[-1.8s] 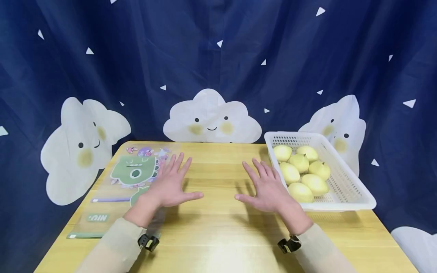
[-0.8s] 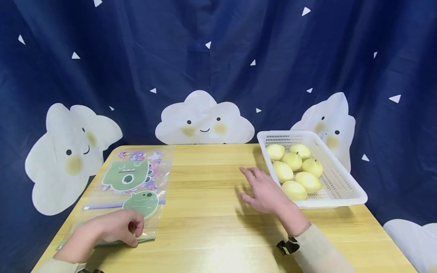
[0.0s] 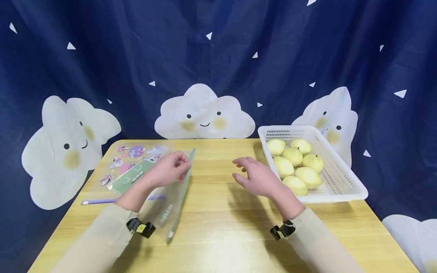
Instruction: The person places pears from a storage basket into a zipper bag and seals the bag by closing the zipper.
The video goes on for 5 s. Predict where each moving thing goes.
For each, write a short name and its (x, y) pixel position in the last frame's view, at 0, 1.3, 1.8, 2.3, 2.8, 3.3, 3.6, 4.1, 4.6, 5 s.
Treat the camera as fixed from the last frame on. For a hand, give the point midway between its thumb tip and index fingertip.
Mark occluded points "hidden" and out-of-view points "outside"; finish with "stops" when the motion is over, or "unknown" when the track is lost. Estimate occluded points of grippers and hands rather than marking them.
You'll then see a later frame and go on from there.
clear zipper bag with green cartoon print: (154, 190) (201, 176) (203, 164) (205, 167) stops
left hand: (187, 166) (210, 151) (190, 140) (200, 141) (209, 142) (209, 143) (209, 143) (210, 144) stops
right hand: (233, 168) (226, 156) (247, 146) (245, 147) (244, 145) (282, 139) (291, 159) (290, 183) (286, 188) (288, 180)

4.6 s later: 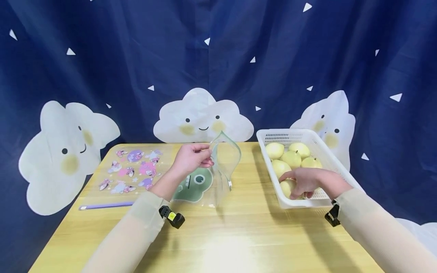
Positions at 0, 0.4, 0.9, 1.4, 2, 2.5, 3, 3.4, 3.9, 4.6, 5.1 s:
yellow pear: (290, 188) (291, 182) (282, 154) (250, 142) (228, 155) (220, 165) (210, 167) (202, 169) stops
left hand: (210, 150) (211, 150) (211, 149) (211, 149) (212, 147) (219, 145) (215, 143) (210, 143) stops
right hand: (285, 192) (287, 184) (278, 152) (247, 138) (227, 154) (221, 166) unknown

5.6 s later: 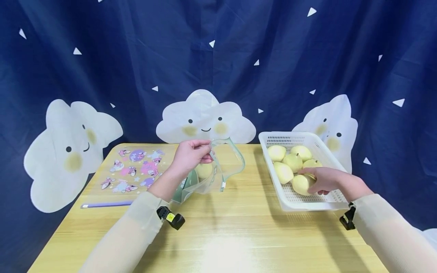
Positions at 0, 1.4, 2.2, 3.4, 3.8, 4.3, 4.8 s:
yellow pear: (303, 184) (273, 140) (233, 158) (202, 180) (211, 179) stops
left hand: (211, 145) (210, 145) (213, 145) (214, 141) (204, 138) (204, 141) (204, 144)
right hand: (304, 185) (273, 140) (232, 157) (206, 168) (223, 158) (280, 143) (310, 152)

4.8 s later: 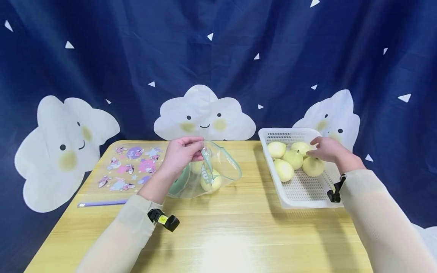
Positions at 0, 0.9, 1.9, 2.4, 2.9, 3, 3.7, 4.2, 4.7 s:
yellow pear: (313, 166) (312, 165) (259, 141) (224, 158) (205, 163) (200, 164) (195, 166) stops
left hand: (202, 142) (203, 141) (204, 142) (207, 142) (218, 138) (215, 137) (210, 136) stops
right hand: (311, 149) (312, 161) (259, 136) (226, 152) (206, 161) (206, 163) (238, 153) (278, 140) (296, 143)

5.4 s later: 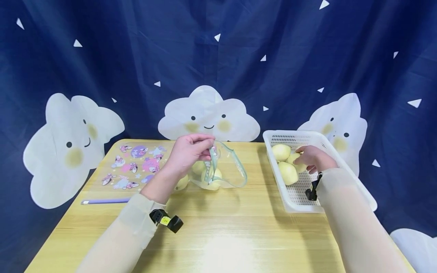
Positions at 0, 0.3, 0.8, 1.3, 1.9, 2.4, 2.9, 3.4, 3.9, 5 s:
clear zipper bag with green cartoon print: (208, 168) (207, 168) (208, 168) (208, 168) (208, 168) (207, 171) (204, 172) (205, 173) (205, 173) (216, 182)
yellow pear: (212, 179) (212, 179) (212, 179) (212, 179) (212, 179) (212, 179) (212, 179) (212, 179) (212, 179) (221, 191)
yellow pear: (297, 162) (297, 162) (302, 153) (295, 139) (255, 147) (225, 164) (212, 168) (214, 171) (214, 171) (220, 166)
right hand: (295, 157) (297, 157) (304, 147) (297, 133) (257, 143) (219, 159) (216, 167) (225, 172) (213, 185) (247, 142)

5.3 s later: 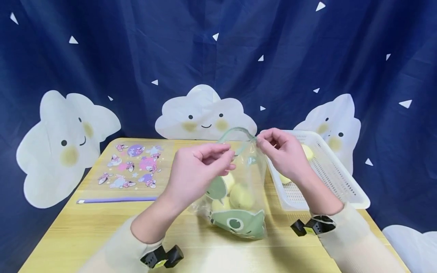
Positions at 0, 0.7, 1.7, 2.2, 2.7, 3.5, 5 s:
clear zipper bag with green cartoon print: (234, 191) (234, 191) (227, 168) (225, 164) (225, 162) (221, 165) (224, 160)
left hand: (230, 152) (207, 157) (182, 143) (181, 143) (173, 127) (268, 135) (186, 123)
right hand: (257, 142) (261, 152) (284, 137) (283, 142) (281, 141) (274, 140) (277, 135)

